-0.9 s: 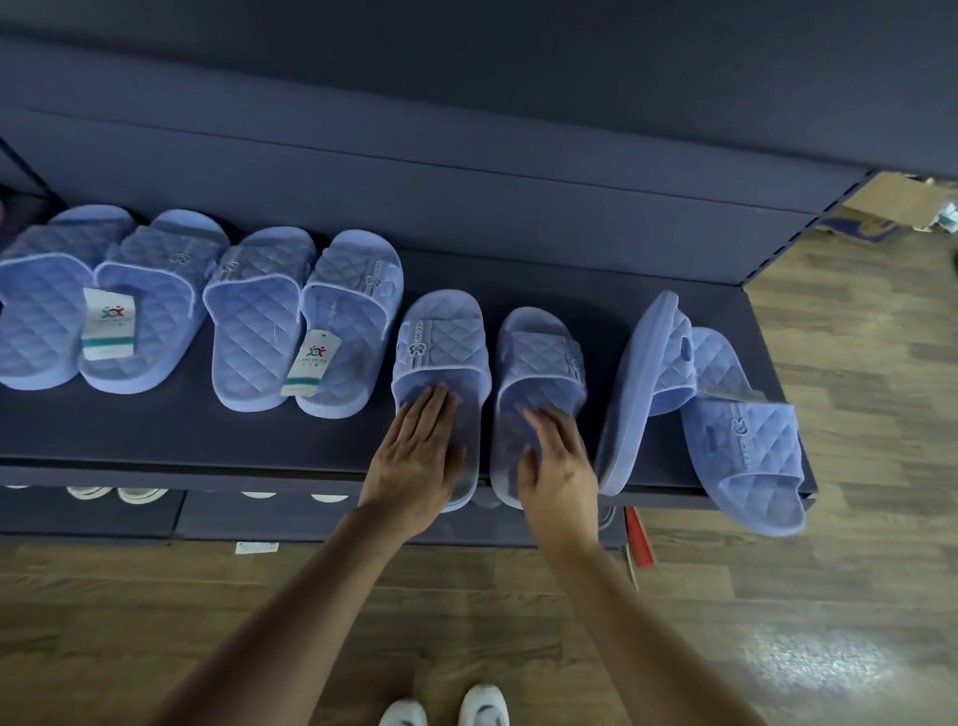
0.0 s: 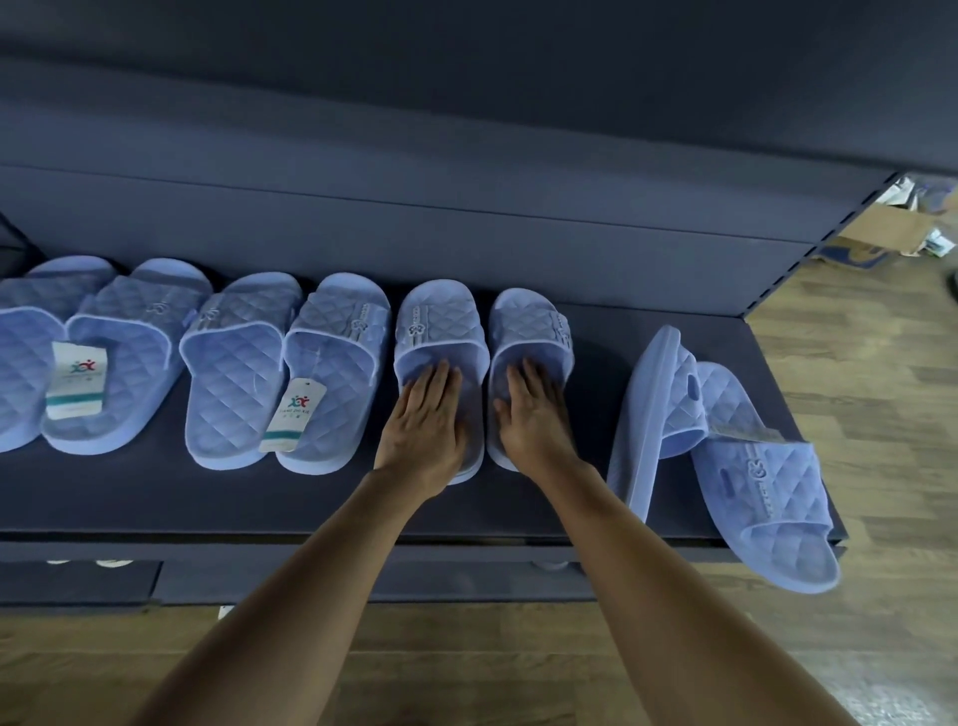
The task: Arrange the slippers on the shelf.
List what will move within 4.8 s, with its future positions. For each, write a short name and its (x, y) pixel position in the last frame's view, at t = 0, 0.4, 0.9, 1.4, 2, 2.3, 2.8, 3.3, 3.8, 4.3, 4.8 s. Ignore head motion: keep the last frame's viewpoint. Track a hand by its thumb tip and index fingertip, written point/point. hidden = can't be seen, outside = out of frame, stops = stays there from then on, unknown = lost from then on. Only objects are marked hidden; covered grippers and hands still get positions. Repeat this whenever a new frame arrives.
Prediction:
light blue quilted slipper: (656, 419) (656, 419) (656, 419) (656, 419) (676, 412) (655, 426) (638, 430) (645, 435) (647, 461) (638, 470) (662, 476)
light blue quilted slipper: (760, 477) (760, 477) (760, 477) (760, 477) (764, 473) (762, 461) (762, 477) (764, 497) (772, 504) (818, 496) (821, 497)
left hand: (458, 410)/(448, 356) (458, 409)/(449, 358) (498, 430)/(494, 374) (650, 457)/(637, 396) (670, 457)/(631, 405) (629, 439)/(615, 449) (628, 430)/(594, 449) (612, 438)/(631, 438) (624, 461)/(625, 453) (627, 509)/(592, 466) (659, 536)/(621, 467)
right hand: (500, 392)/(513, 364) (503, 395)/(514, 365) (571, 442)/(579, 394) (722, 485)/(714, 436) (778, 494)/(793, 437) (724, 499)/(812, 426) (784, 534)/(797, 419) (819, 496)/(823, 428) (815, 487)/(779, 422) (834, 493)/(827, 478) (797, 460)/(800, 471)

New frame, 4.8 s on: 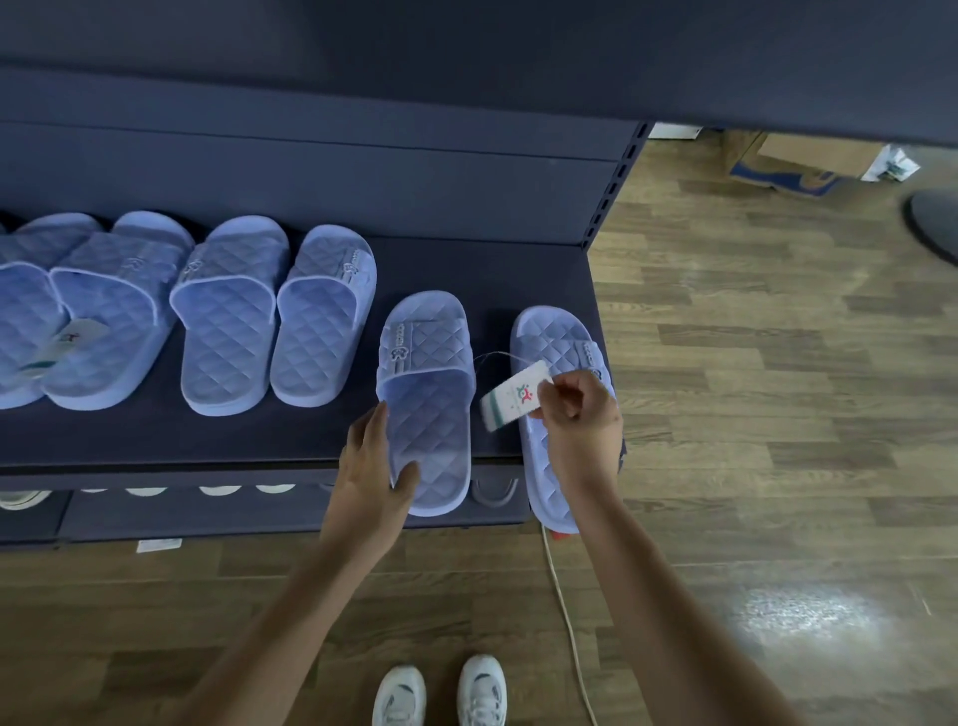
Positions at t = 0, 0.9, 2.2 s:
light blue quilted slipper: (427, 401) (426, 398) (431, 318)
light blue quilted slipper: (563, 415) (563, 412) (517, 316)
left hand: (413, 456)/(386, 394) (451, 446)/(439, 414) (454, 335)/(446, 316)
right hand: (547, 381)/(546, 391) (551, 445)/(565, 421) (494, 328)/(523, 295)

